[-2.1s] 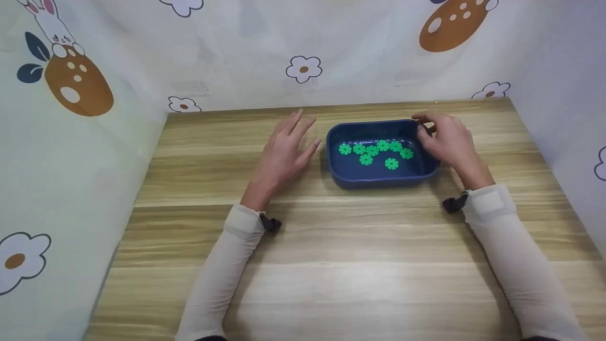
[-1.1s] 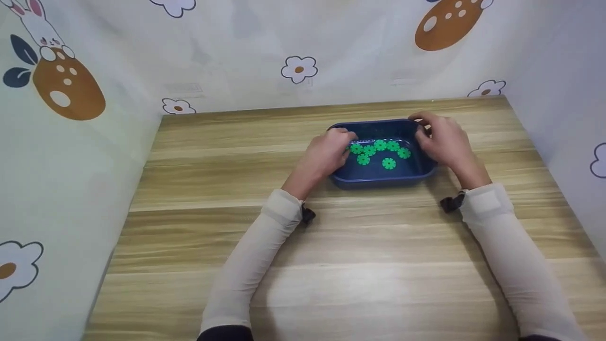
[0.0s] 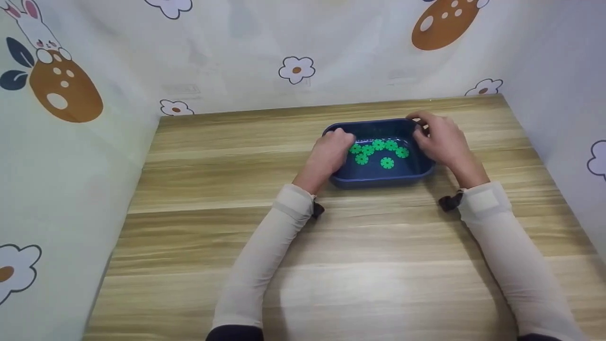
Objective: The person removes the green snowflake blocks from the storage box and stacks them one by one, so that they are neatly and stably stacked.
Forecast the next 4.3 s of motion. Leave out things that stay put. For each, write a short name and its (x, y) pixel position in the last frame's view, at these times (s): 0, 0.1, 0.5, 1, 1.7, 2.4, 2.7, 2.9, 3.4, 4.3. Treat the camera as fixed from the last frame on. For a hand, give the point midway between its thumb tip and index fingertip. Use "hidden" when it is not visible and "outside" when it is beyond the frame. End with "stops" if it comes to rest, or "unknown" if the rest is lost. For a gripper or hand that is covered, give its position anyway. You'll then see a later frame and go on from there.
green snowflake block: hidden hidden hidden hidden hidden hidden hidden hidden (346, 153) (336, 137)
left hand: (343, 149) (343, 150) (343, 150) (344, 152) (337, 159) (337, 158) (340, 162) (341, 161) (343, 158) (337, 141)

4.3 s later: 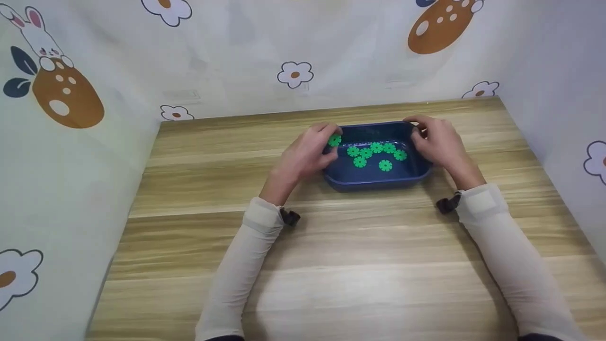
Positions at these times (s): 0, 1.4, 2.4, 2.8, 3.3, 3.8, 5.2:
green snowflake block: (334, 140) (299, 162) (297, 167) stops
left hand: (335, 145) (300, 166) (297, 172) (297, 172) (298, 171) (298, 171) (357, 151)

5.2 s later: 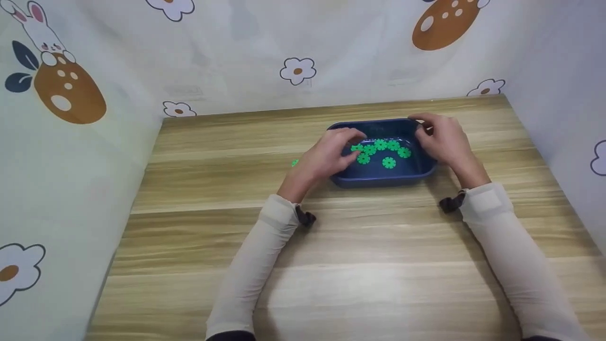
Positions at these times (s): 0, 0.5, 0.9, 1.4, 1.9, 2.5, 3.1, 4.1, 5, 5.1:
green snowflake block: (364, 158) (364, 158) (364, 158) (364, 158) (364, 160) (362, 159) (362, 159) (368, 146) (353, 134) (347, 134)
left hand: (359, 149) (371, 154) (367, 160) (365, 162) (364, 164) (365, 162) (360, 163) (371, 149) (355, 135) (351, 135)

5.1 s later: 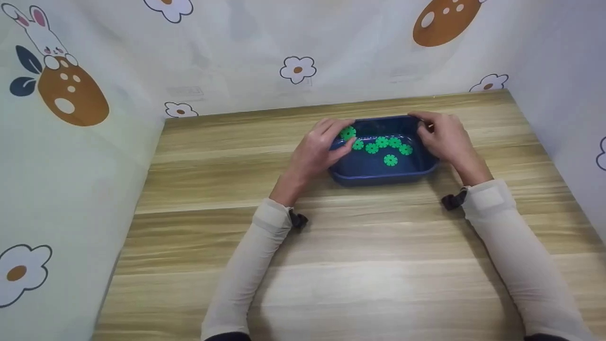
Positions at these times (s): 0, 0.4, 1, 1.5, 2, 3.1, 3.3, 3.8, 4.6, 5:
green snowflake block: (347, 133) (325, 137) (303, 143) (299, 151) (296, 157) (298, 163) stops
left hand: (351, 134) (328, 137) (305, 143) (303, 154) (299, 162) (299, 171) stops

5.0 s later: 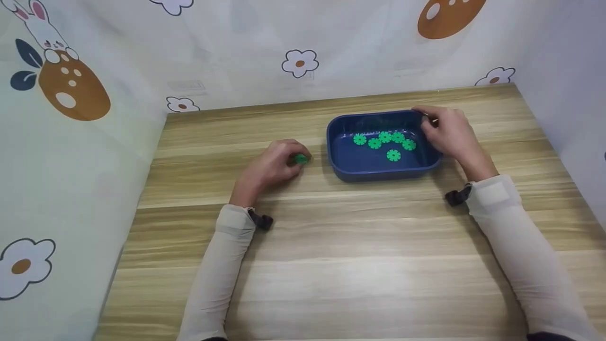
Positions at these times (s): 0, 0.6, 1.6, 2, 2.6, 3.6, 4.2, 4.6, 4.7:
left hand: (301, 166) (302, 159) (333, 139) (354, 138) (361, 138) (361, 142) (358, 145) stops

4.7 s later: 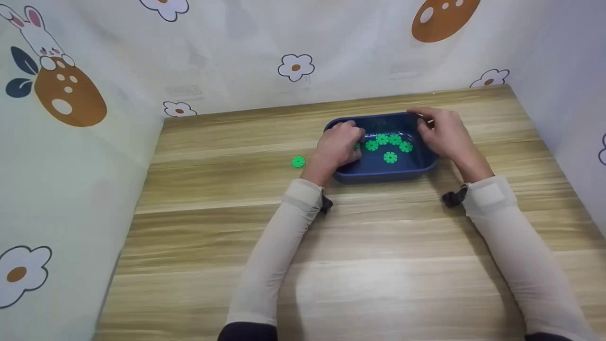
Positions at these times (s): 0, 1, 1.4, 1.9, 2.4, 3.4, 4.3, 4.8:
green snowflake block: (357, 146) (359, 138) (356, 134) (341, 138) (329, 141) (298, 149) (298, 161) (298, 161)
left hand: (354, 150) (360, 142) (359, 138) (344, 141) (331, 143) (299, 152) (297, 166) (298, 167)

